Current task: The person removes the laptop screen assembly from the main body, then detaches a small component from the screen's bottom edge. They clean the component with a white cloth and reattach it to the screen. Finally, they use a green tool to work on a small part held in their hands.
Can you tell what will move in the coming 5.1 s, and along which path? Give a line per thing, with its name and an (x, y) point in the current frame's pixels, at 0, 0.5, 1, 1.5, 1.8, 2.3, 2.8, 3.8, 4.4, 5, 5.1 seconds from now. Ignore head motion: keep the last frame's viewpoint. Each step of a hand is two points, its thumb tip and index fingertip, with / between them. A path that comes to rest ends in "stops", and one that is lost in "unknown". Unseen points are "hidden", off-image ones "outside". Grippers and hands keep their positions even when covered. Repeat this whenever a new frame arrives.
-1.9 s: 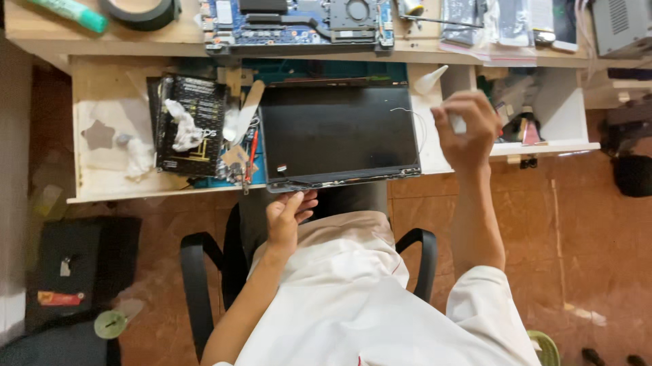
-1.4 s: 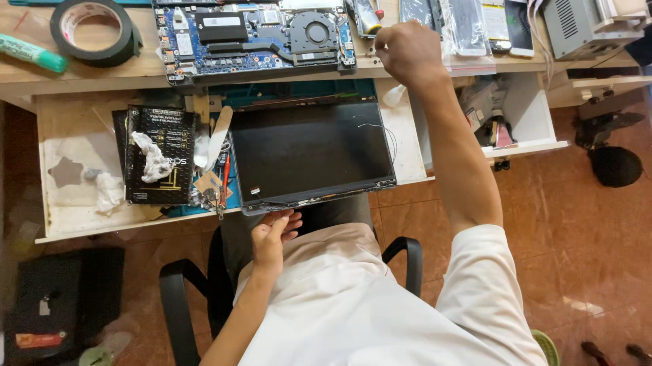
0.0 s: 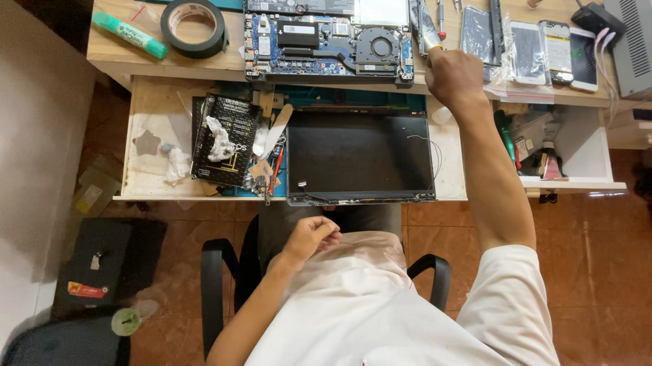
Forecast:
tiny metal part: hidden (355, 171) (342, 209) (346, 209) (345, 207) (349, 214) (341, 217) (339, 224) hidden hidden hidden
left hand: (333, 225)/(338, 230) (339, 197)/(344, 192) (337, 211)/(339, 210) (342, 207)/(346, 209) (339, 207)/(343, 210) (343, 215)/(347, 215) (339, 218)/(343, 220) (333, 223)/(336, 221) (332, 214)/(335, 219) (337, 213)/(340, 216) (341, 214)/(344, 218)
right hand: (432, 64)/(436, 65) (363, 173)/(358, 176) (350, 218)/(342, 218) (350, 213)/(346, 213) (348, 210)/(349, 209) (351, 219)/(352, 214) (345, 222)/(342, 222) (348, 227)/(342, 230) (557, 133)/(551, 148) (509, 142)/(522, 146) (507, 143)/(518, 145)

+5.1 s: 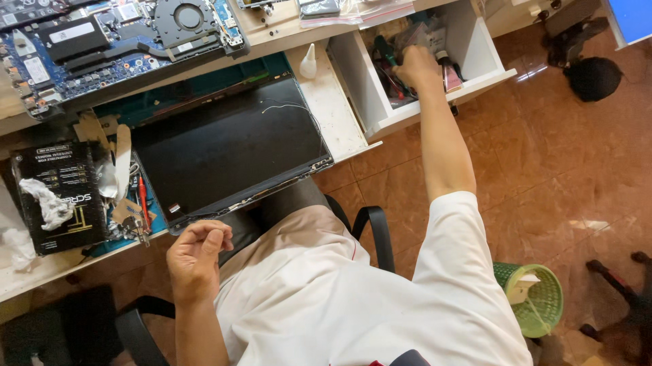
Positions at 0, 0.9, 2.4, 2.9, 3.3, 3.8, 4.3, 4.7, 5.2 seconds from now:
green-handled tool: (387, 54) hidden (279, 240) (268, 272) (264, 279) (264, 280) (261, 283) (260, 285) (258, 288)
left hand: (217, 230)/(224, 232) (197, 245)/(202, 243) (185, 267)/(189, 261) stops
right hand: (393, 70)/(405, 68) (421, 48)/(433, 48) (264, 250)/(242, 225) (229, 292)/(227, 265) (222, 300)/(218, 272) (222, 298)/(216, 270) (217, 304)/(214, 276) (217, 306)/(212, 278) (210, 309)/(208, 278)

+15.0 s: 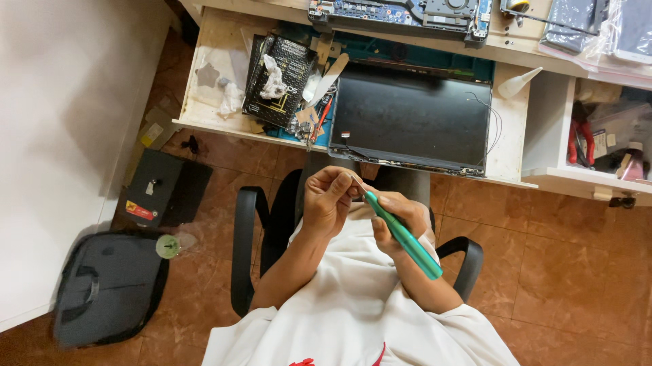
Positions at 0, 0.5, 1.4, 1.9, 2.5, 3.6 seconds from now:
green-handled tool: (401, 233) (401, 233) (400, 233) (399, 233) (399, 233) (420, 232)
right hand: (374, 220)/(379, 203) (372, 220)/(378, 203) (370, 219)/(376, 203) (371, 218)/(377, 203) (370, 218)/(376, 202) (392, 221)/(401, 198)

